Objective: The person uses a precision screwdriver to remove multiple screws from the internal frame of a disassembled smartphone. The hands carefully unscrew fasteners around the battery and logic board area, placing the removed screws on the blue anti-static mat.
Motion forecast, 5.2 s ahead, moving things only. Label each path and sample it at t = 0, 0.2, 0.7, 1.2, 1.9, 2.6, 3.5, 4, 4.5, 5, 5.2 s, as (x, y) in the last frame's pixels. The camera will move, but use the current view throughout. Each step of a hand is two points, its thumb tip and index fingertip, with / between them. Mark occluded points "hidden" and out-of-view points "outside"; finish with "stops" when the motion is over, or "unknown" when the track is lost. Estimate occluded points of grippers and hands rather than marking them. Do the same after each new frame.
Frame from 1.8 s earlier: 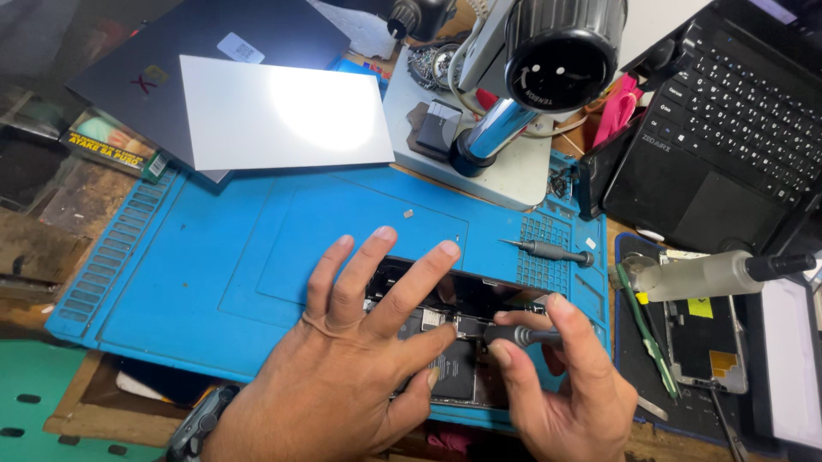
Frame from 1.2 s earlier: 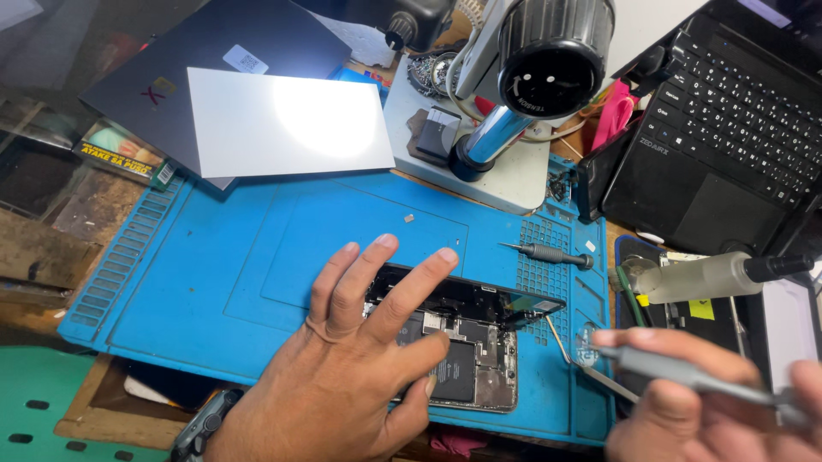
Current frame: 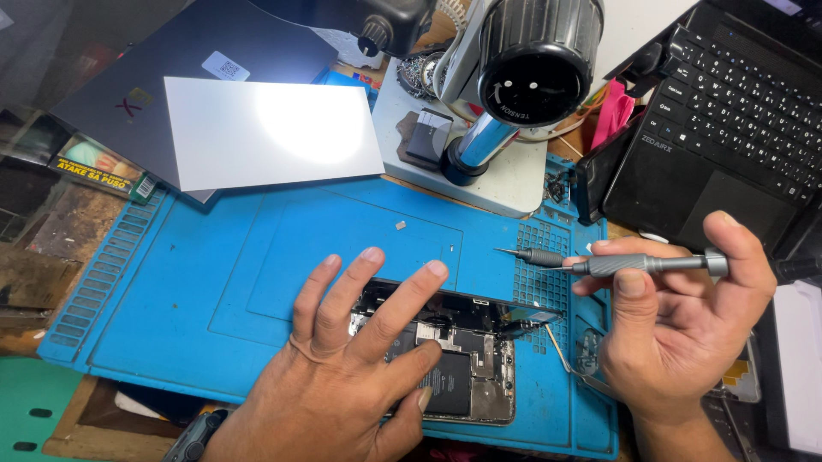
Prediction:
gray precision screwdriver: (636, 264) (629, 260) (562, 251) (536, 244) (488, 242) (637, 339) (537, 370) (536, 374) (536, 380) (537, 386) (537, 389)
left hand: (424, 396)/(419, 363) (431, 401)/(423, 363) (457, 420)/(455, 351) (435, 388)/(458, 359) (440, 397)/(455, 368) (434, 385)/(423, 370) (439, 403)/(425, 380) (437, 398)/(425, 381) stops
right hand: (627, 268)/(705, 229) (622, 265)/(696, 220) (554, 265)/(597, 214) (537, 258)/(566, 225) (488, 260)/(507, 225) (644, 352)/(722, 304) (537, 383)/(596, 338) (535, 385)/(596, 343) (539, 391)/(603, 352) (540, 401)/(604, 359) (539, 402)/(605, 363)

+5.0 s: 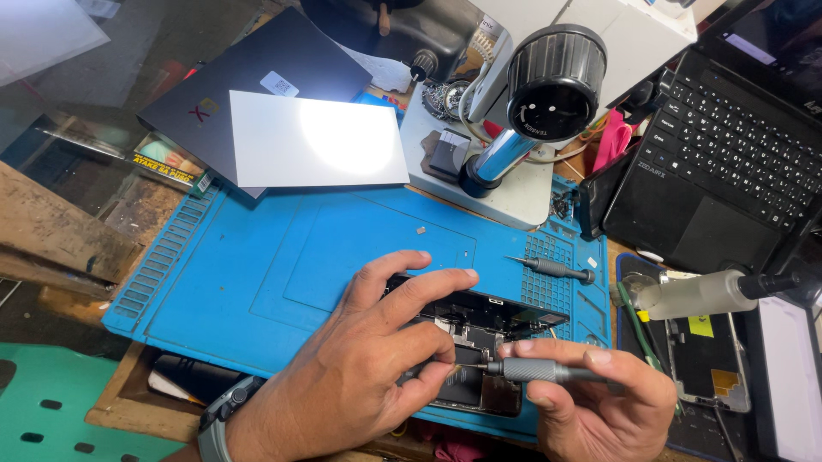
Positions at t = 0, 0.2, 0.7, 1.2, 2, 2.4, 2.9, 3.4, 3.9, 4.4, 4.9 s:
gray precision screwdriver: (539, 371) (540, 374) (534, 372) (532, 369) (534, 344) (525, 336) (523, 333) stops
left hand: (448, 370)/(440, 354) (448, 370)/(440, 357) (447, 370)/(440, 357) (447, 371)/(437, 359) (441, 366)/(438, 342) stops
right hand: (542, 385)/(600, 346) (541, 385)/(601, 349) (531, 387)/(591, 352) (530, 384)/(587, 349) (532, 360)/(586, 314) (522, 350)/(563, 304) (520, 348)/(561, 299) (519, 345)/(559, 296) (518, 345)/(559, 296) (511, 346)/(557, 299) (499, 346)/(550, 293)

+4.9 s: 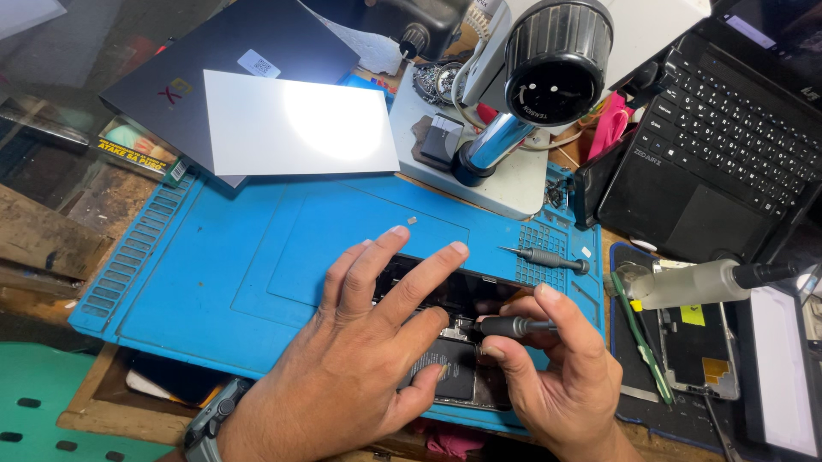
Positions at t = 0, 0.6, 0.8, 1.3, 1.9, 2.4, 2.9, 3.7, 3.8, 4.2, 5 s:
gray precision screwdriver: (514, 326) (513, 324) (512, 325) (531, 332) (517, 352) (520, 363) (522, 363) (520, 360) (520, 361) (523, 361) (528, 340)
right hand: (494, 341)/(547, 287) (490, 336)/(543, 289) (489, 339)/(539, 288) (519, 339)/(576, 291) (515, 366)/(572, 318) (517, 375)/(576, 333) (520, 374)/(580, 334) (519, 374)/(578, 332) (519, 374)/(578, 332) (521, 374)/(581, 332) (533, 355)/(582, 319)

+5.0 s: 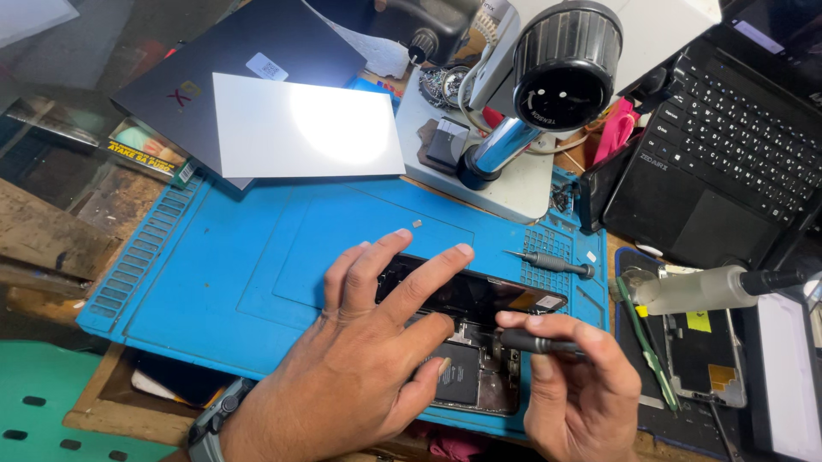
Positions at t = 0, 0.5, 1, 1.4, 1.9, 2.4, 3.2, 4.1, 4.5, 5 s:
gray precision screwdriver: (533, 343) (523, 339) (520, 337) (518, 335) stops
right hand: (537, 358)/(587, 323) (526, 358)/(567, 324) (521, 355)/(561, 318) (519, 355)/(556, 317) (518, 354)/(553, 311) (519, 354)/(551, 311) (518, 354)/(557, 312) (515, 355)/(556, 313) (507, 351)/(551, 310) (504, 348)/(551, 304)

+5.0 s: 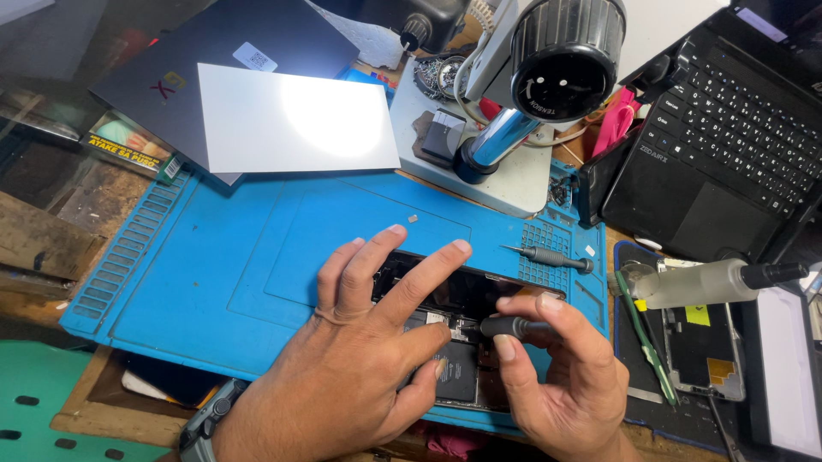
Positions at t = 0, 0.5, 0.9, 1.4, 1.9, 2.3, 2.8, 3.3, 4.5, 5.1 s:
gray precision screwdriver: (514, 327) (514, 329) (514, 328) (514, 328) (514, 327) (515, 325) (513, 329) (538, 349) (563, 398) (549, 373)
left hand: (439, 366)/(427, 346) (439, 365)/(424, 347) (437, 366)/(427, 346) (436, 366)/(428, 345) (438, 366)/(428, 347) (439, 367)/(428, 345) (438, 365)/(425, 347) (448, 372)/(427, 351) (450, 392)/(430, 360) (446, 404)/(439, 375)
right hand: (501, 344)/(548, 300) (499, 343)/(547, 300) (495, 342)/(543, 299) (498, 343)/(546, 299) (502, 341)/(547, 296) (504, 340)/(549, 295) (498, 340)/(544, 299) (522, 361)/(594, 320) (552, 401)/(632, 379) (544, 382)/(606, 350)

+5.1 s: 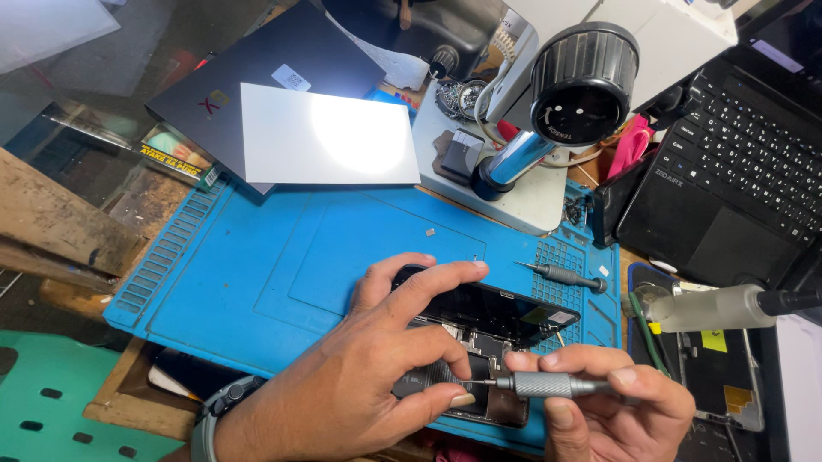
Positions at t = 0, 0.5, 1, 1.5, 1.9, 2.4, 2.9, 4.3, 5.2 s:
gray precision screwdriver: (560, 385) (559, 384) (562, 384) (560, 384) (561, 385) (530, 355) (529, 355) (558, 364) (551, 370)
left hand: (459, 409)/(453, 379) (458, 401)/(448, 382) (456, 397)/(446, 380) (454, 396)/(444, 379) (453, 397)/(443, 378) (438, 389)/(463, 328) (436, 381)/(433, 312) (453, 385)/(442, 354) (457, 388)/(437, 362)
right hand: (555, 394)/(618, 364) (556, 392)/(618, 363) (556, 390)/(618, 362) (555, 390)/(615, 363) (558, 389)/(621, 363) (525, 372)/(576, 327) (524, 373)/(566, 325) (558, 372)/(617, 328) (551, 374)/(609, 332)

